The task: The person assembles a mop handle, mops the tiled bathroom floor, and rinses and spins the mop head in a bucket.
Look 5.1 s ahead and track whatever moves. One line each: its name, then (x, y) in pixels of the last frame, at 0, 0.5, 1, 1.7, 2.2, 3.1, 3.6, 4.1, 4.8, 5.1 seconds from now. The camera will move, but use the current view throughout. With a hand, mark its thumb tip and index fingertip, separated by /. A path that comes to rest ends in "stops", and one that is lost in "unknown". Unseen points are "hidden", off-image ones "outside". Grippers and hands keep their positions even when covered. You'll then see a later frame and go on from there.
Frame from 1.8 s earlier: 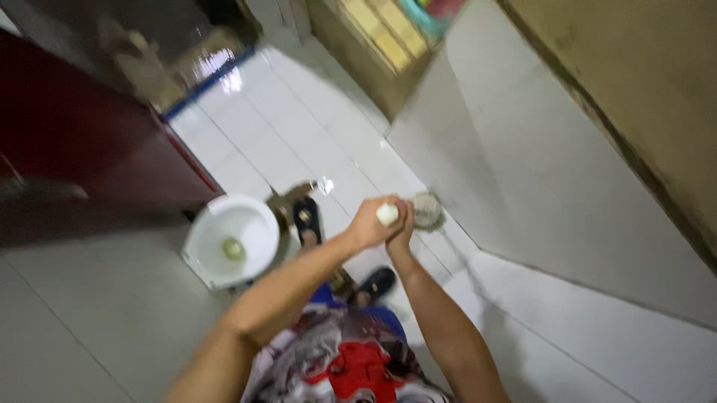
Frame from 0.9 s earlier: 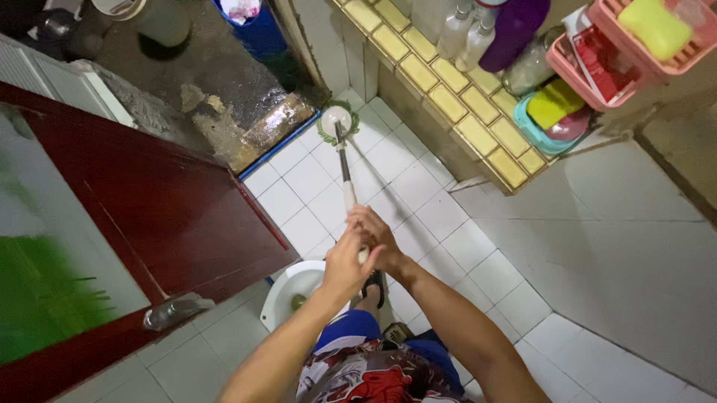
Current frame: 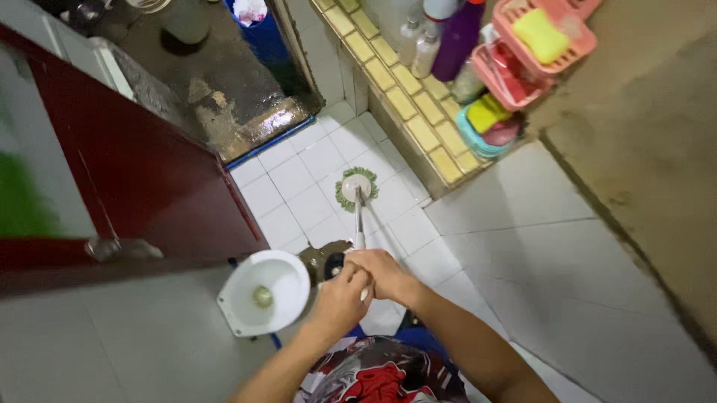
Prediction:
spin mop with white handle and green fringe: (358, 221) (391, 235) (413, 242) (420, 260) (425, 309) (378, 297) (355, 267) (340, 211) (312, 202) (310, 201)
left hand: (371, 288)/(366, 282) (408, 293)/(404, 285) (433, 290)/(421, 276) (435, 321)/(428, 314) (444, 377)/(434, 369) (392, 379)/(386, 350) (374, 315)/(366, 313) (362, 274)/(356, 263) (340, 253)/(331, 234) (350, 242)/(340, 227)
right hand: (350, 279)/(349, 268) (395, 288)/(386, 273) (410, 270)/(402, 253) (414, 305)/(409, 299) (423, 362)/(422, 352) (371, 357)/(375, 341) (353, 286)/(356, 303) (346, 268)/(338, 249) (329, 244)/(321, 226) (333, 235)/(327, 226)

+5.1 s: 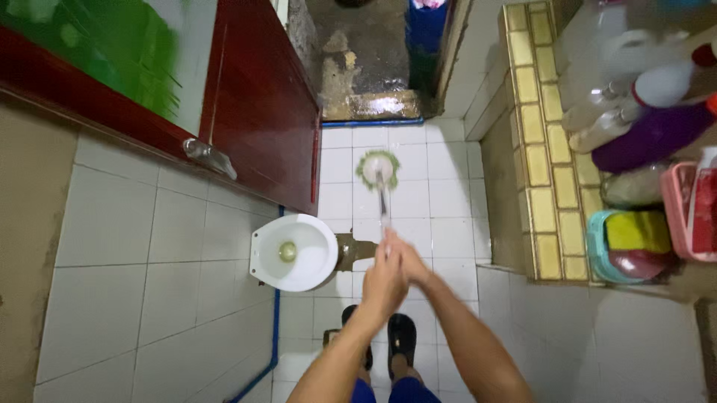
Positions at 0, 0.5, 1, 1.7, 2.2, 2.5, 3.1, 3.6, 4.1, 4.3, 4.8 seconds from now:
spin mop with white handle and green fringe: (383, 208) (354, 245) (332, 213) (322, 200) (313, 188) (305, 184) (306, 203) (312, 227) (326, 298) (339, 296) outside
left hand: (399, 270)/(397, 250) (356, 304)/(351, 280) (337, 243)/(336, 239) (326, 242)/(327, 241) (330, 234)/(331, 237) (319, 230)/(316, 230) (323, 264)/(322, 266) (331, 297)/(328, 300) (344, 362)/(327, 345) (366, 343)/(352, 331) outside
right hand: (384, 249)/(383, 237) (345, 297)/(340, 275) (324, 257)/(332, 232) (309, 257)/(307, 236) (318, 246)/(313, 212) (307, 234)/(299, 214) (318, 272)/(308, 261) (321, 300)/(315, 288) (340, 364)/(337, 351) (352, 348)/(342, 331) outside

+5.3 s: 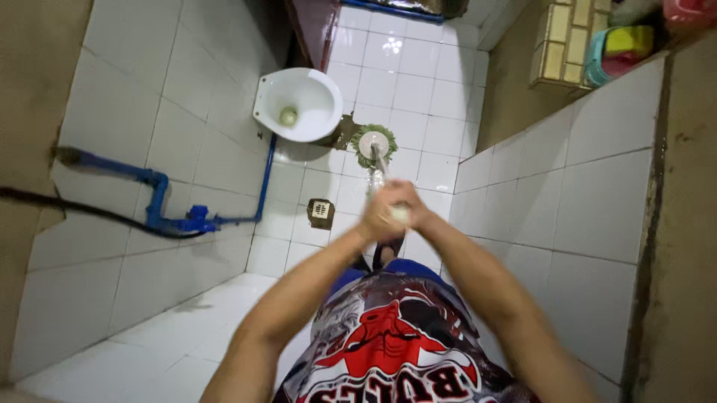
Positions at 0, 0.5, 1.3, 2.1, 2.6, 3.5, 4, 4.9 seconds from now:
spin mop with white handle and green fringe: (382, 170) (422, 169) (353, 167) (346, 183) (403, 179) (304, 216) (424, 176) (309, 210)
left hand: (421, 216)/(417, 210) (457, 225)/(445, 217) (373, 186)/(367, 174) (394, 189)/(386, 195) (423, 199)/(419, 196) (343, 216)/(340, 217) (471, 152)/(458, 160) (327, 194)/(321, 207)
right hand: (382, 193)/(383, 184) (401, 210)/(402, 197) (343, 206)/(337, 195) (349, 214)/(353, 205) (392, 225)/(393, 213) (317, 237)/(316, 232) (416, 169)/(414, 168) (307, 216)/(306, 208)

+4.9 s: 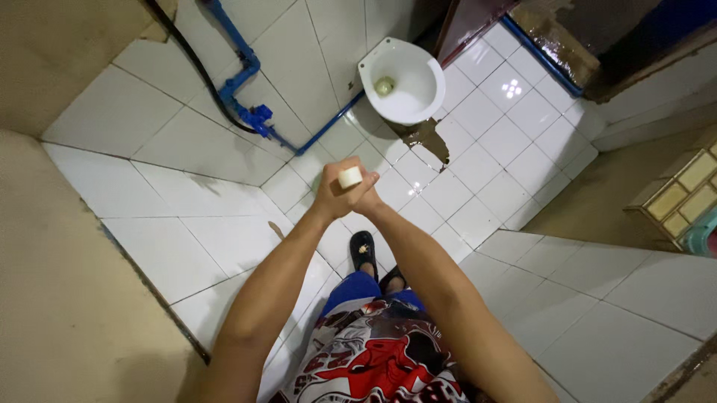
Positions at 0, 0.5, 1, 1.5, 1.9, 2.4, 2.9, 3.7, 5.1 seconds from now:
spin mop with white handle and green fringe: (350, 179) (458, 206) (384, 192) (379, 186) (465, 200) (370, 165) (404, 147) (539, 97) outside
left hand: (377, 176)/(365, 184) (471, 202)/(464, 208) (359, 190)/(357, 194) (436, 201)/(426, 194) (478, 200)/(479, 200) (372, 180)/(370, 181) (415, 171)/(411, 170) (534, 107)/(534, 105) outside
right hand: (342, 184)/(346, 177) (437, 210)/(443, 204) (341, 201)/(346, 192) (387, 194)/(382, 191) (445, 208)/(453, 200) (348, 185)/(356, 185) (385, 180)/(389, 170) (485, 122)/(491, 116) outside

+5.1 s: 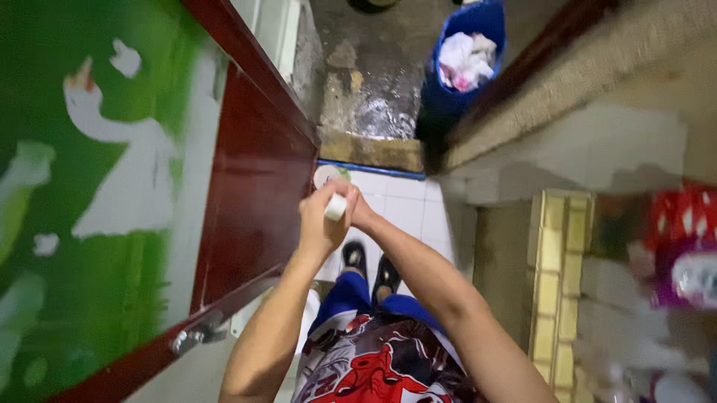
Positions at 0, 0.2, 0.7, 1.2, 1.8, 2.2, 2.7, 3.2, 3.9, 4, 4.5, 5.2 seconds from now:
spin mop with white handle and green fringe: (333, 190) (317, 140) outside outside outside outside outside outside outside outside outside outside
left hand: (354, 190)/(349, 191) (339, 123)/(332, 127) outside outside outside outside outside outside outside outside outside outside
right hand: (322, 206)/(328, 201) (311, 159)/(313, 152) (346, 17)/(340, 1) outside outside outside outside outside outside outside outside outside

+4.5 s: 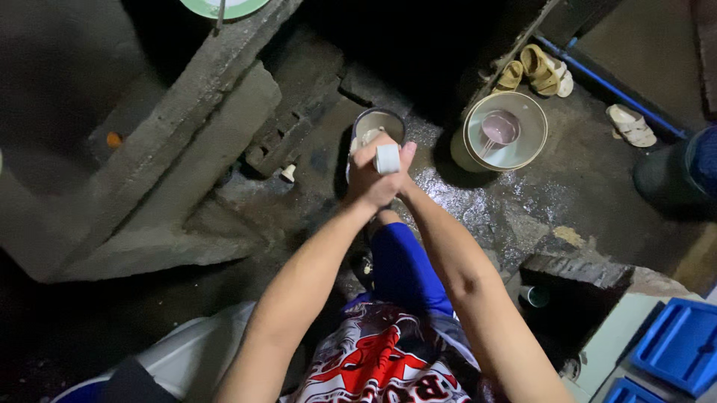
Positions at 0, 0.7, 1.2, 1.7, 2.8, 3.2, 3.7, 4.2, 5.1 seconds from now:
spin mop with white handle and green fringe: (383, 160) (370, 137) (363, 121) (376, 169) (378, 69) (375, 34) (345, 60) (368, 73) (301, 43)
left hand: (414, 150)/(399, 160) (406, 110)/(399, 126) (401, 81)/(393, 99) (392, 141)/(387, 148) (407, 74)/(398, 66) (388, 28)/(392, 34) (373, 73)/(370, 65) (388, 79)/(381, 66) (323, 26)/(322, 47)
right hand: (379, 137)/(377, 151) (377, 129)/(365, 137) (363, 135)/(360, 136) (368, 173)/(368, 164) (345, 36)/(364, 52) (344, 20)/(361, 26) (299, 23)/(330, 28) (340, 42)/(353, 58) (392, 143)/(399, 120)

